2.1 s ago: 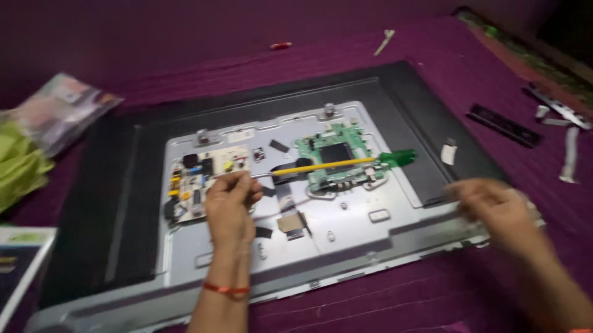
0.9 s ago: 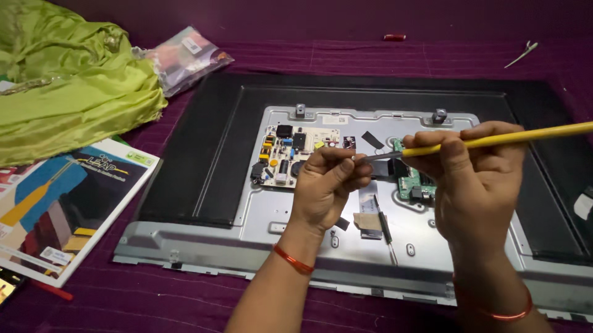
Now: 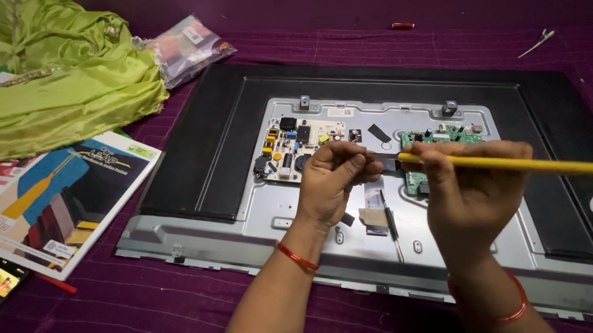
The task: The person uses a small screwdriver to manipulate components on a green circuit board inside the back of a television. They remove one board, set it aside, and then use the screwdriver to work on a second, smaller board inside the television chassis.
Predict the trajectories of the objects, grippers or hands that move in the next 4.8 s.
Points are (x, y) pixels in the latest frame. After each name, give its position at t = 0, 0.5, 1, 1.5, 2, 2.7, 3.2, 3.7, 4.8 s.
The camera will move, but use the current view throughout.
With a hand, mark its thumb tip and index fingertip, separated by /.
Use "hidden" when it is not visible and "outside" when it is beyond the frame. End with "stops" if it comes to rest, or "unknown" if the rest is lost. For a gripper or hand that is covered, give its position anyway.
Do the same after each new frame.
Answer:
long yellow screwdriver with green handle: (510, 165) (452, 127) (418, 120) (405, 110) (366, 85) (381, 89) (356, 92) (373, 91) (383, 96)
tiny metal screw: (368, 154) (339, 177) (329, 173) (325, 173) hidden hidden hidden hidden hidden
left hand: (357, 155)/(360, 150) (318, 168)/(312, 145) (323, 180)/(327, 174) (322, 178)/(327, 175) (336, 170)/(334, 152) (348, 173)/(341, 161) (340, 169)/(344, 165) (342, 162)/(344, 147) (343, 167)/(348, 145)
right hand: (433, 149)/(468, 143) (380, 149)/(400, 140) (355, 145)/(371, 138) (345, 143)/(364, 137) (325, 137)/(347, 132) (334, 136)/(345, 133) (342, 141)/(335, 130) (338, 138)/(352, 130) (343, 131)/(363, 124)

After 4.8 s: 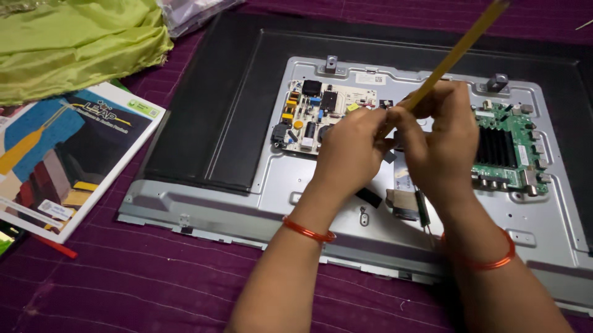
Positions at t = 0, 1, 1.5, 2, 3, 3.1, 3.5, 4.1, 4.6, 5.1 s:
long yellow screwdriver with green handle: (448, 63) (464, 72) (455, 67) (433, 72) (579, 72) (578, 71) (564, 75) (550, 74) (532, 84) (533, 85)
left hand: (382, 145)/(391, 120) (387, 145)/(387, 132) (383, 146)/(385, 140) (384, 153)/(376, 146) (357, 212)/(361, 210) (357, 210)/(356, 209) (354, 213)/(348, 208) (354, 151)/(359, 143) (356, 143)/(352, 130) (354, 141)/(352, 129)
right hand: (393, 104)/(420, 96) (401, 105)/(418, 100) (399, 113)/(405, 105) (387, 128)/(395, 115) (519, 82)/(535, 73) (509, 84)/(526, 75) (511, 85)/(521, 77) (497, 95)/(502, 80) (498, 87)/(502, 77) (501, 87)/(507, 77)

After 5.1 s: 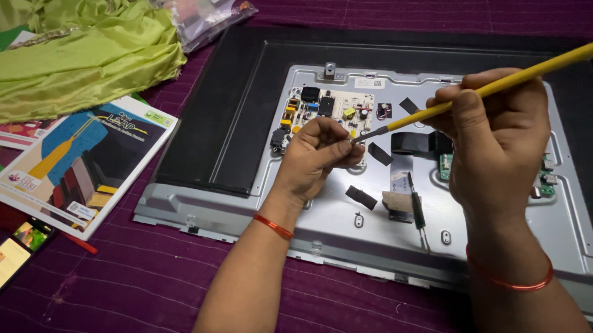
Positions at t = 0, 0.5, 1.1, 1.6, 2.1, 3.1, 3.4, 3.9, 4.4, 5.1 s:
long yellow screwdriver with green handle: (496, 86) (494, 101) (497, 109) (496, 104) (481, 99) (414, 18) (414, 19) (400, 24) (390, 24) (393, 28)
tiny metal screw: (353, 142) (362, 144) (352, 130) (355, 136) (356, 120) (359, 93) (361, 94) stops
left hand: (346, 142)/(343, 131) (352, 142)/(348, 133) (344, 135)/(351, 127) (346, 136)/(349, 130) (366, 146)/(365, 126) (373, 163)/(370, 153) stops
right hand: (466, 89)/(473, 79) (426, 118)/(461, 108) (469, 107)/(496, 103) (463, 101)/(482, 94) (419, 112)/(435, 101) (390, 30)/(406, 27) (391, 38)/(406, 35) (379, 42)/(397, 39) (377, 41)/(376, 33) (369, 43)/(376, 43)

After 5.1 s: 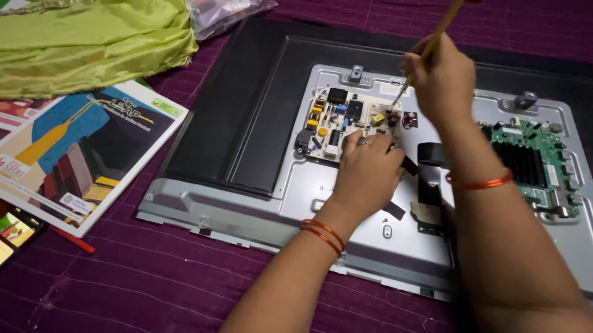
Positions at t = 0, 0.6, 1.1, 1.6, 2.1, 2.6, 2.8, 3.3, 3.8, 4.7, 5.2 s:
long yellow screwdriver with green handle: (435, 39) (513, 46) (521, 42) (493, 44) (494, 44) (478, 47) (471, 46) (469, 44) (458, 46) (455, 47) (453, 47)
tiny metal screw: (393, 105) hidden hidden (397, 95) (413, 98) (401, 104) (398, 103) stops
left hand: (401, 174)/(399, 165) (404, 180)/(399, 167) (401, 182)/(398, 168) (396, 179)/(395, 161) (381, 172)/(390, 141) (382, 178)/(375, 154) stops
right hand: (408, 51)/(415, 52) (480, 43)/(478, 50) (510, 45)/(492, 49) (475, 45)/(472, 45) (488, 45)/(483, 44) (462, 49)/(461, 49) (449, 50)/(450, 52) (447, 51)/(447, 51) (437, 52)/(439, 52) (436, 52)/(438, 52) (434, 52)/(436, 56)

